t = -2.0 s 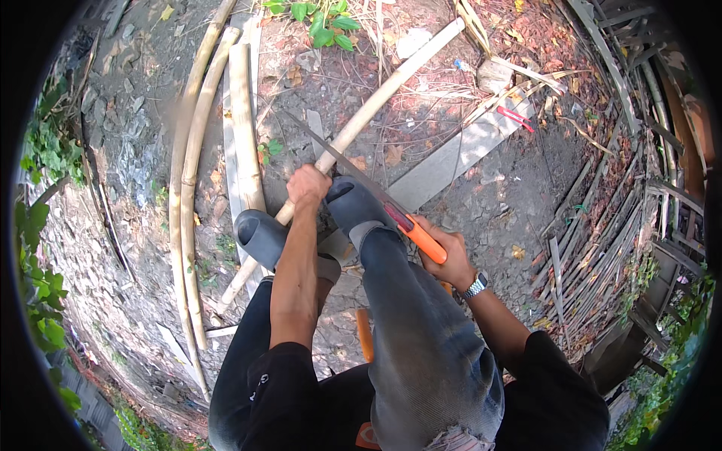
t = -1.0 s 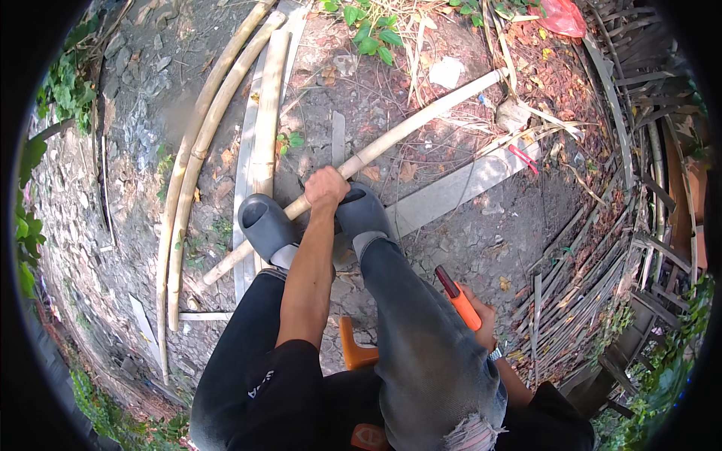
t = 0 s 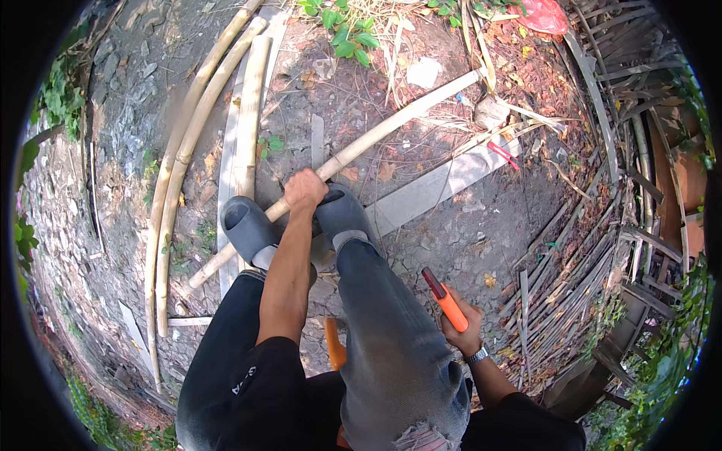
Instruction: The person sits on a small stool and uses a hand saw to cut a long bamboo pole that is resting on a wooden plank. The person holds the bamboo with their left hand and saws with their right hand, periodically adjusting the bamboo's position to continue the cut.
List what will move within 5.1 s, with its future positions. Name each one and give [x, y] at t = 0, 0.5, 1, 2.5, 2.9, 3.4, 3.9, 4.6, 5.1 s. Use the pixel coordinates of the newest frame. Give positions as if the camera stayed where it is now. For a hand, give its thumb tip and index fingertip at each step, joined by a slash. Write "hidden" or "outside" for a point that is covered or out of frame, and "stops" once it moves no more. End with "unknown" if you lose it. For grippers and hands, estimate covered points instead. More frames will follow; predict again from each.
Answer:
hand saw with orange handle: [408, 247] [428, 194] [388, 216] [388, 182] [452, 179] [547, 226] [668, 346] [440, 131] [357, 162]
long straight bamboo pole: [331, 167] [330, 170] [329, 171] [333, 170] [308, 173] [311, 174] [311, 174] [311, 174] [310, 159]
left hand: [318, 183]/[310, 181] [320, 185]/[312, 183] [319, 183]/[314, 183] [324, 186]/[313, 183] [311, 188]/[281, 179] [316, 347]/[301, 334] unknown
right hand: [445, 312]/[444, 285] [479, 275]/[485, 243] [439, 282]/[436, 251] [427, 245]/[429, 212] [474, 276]/[488, 256] [516, 301]/[538, 286] [597, 385]/[614, 379] [444, 227]/[481, 173] [379, 226]/[389, 194]

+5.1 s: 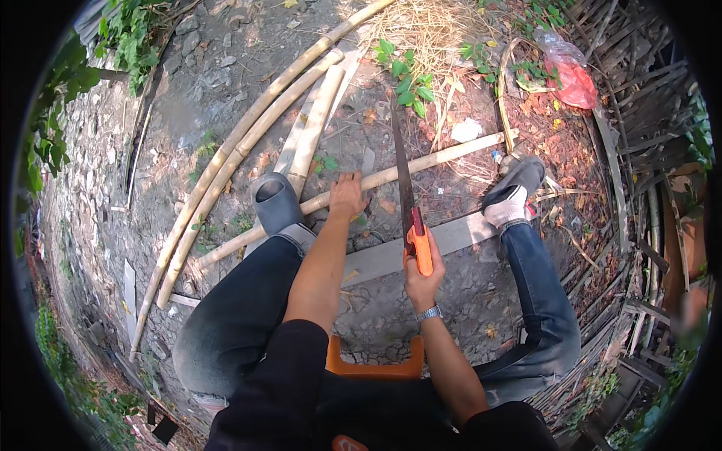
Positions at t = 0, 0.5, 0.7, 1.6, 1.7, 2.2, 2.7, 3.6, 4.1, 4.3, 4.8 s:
hand saw with orange handle: [406, 194] [392, 210] [396, 211] [395, 214] [396, 217] [398, 232] [396, 225] [391, 204] [401, 253] [394, 216] [401, 254]
left hand: [367, 200]/[359, 175] [367, 189]/[357, 183] [366, 189]/[359, 183] [365, 187]/[358, 182] [365, 187]/[358, 182] [365, 189]/[357, 184] [365, 190]/[358, 185] [369, 194]/[360, 189] stops
right hand: [412, 253]/[427, 227] [406, 264]/[413, 238] [407, 266]/[415, 239] [408, 270]/[417, 243] [410, 272]/[418, 246] [410, 286]/[416, 258] [408, 276]/[417, 246] [402, 273]/[410, 246] [411, 299]/[417, 274] [407, 278]/[413, 253] [409, 300]/[416, 276]

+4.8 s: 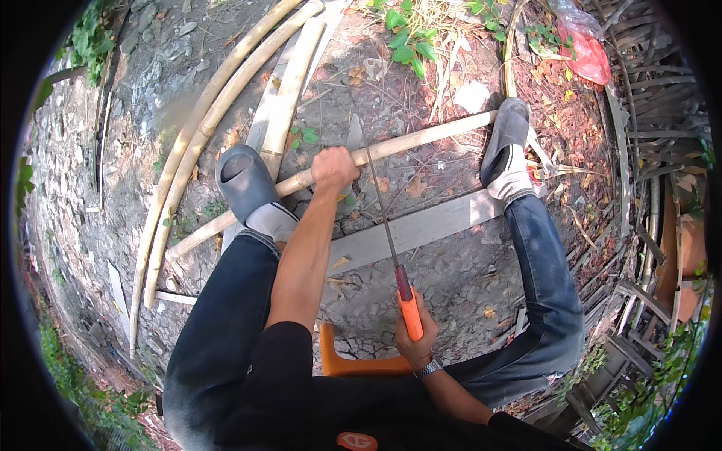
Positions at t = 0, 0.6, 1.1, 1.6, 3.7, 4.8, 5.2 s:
hand saw with orange handle: [391, 242] [387, 201] [394, 244] [377, 177] [382, 195] [395, 262] [394, 226]
right hand: [403, 294]/[410, 269] [403, 279]/[409, 251] [404, 301]/[412, 275] [394, 260]/[405, 228] [394, 279]/[401, 251] [401, 308]/[411, 280] [404, 297]/[409, 272]

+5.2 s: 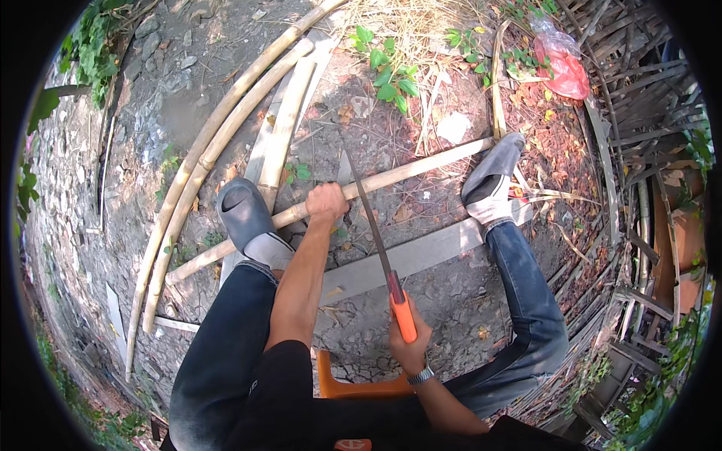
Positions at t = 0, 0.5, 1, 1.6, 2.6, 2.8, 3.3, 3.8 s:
hand saw with orange handle: [382, 254] [375, 244] [385, 246] [518, 187] [446, 239] [449, 240] [429, 246] [400, 242]
left hand: [339, 200]/[333, 196] [340, 201]/[333, 197] [337, 192]/[330, 190] [342, 198]/[330, 191] [332, 191]/[321, 181] [333, 195]/[323, 186] [344, 216]/[330, 199] [341, 199]/[320, 192]
right hand: [396, 320]/[399, 296] [390, 306]/[396, 279] [394, 319]/[401, 293] [544, 306]/[579, 243] [457, 309]/[476, 274] [458, 311]/[478, 277] [442, 313]/[458, 280] [413, 303]/[426, 281]

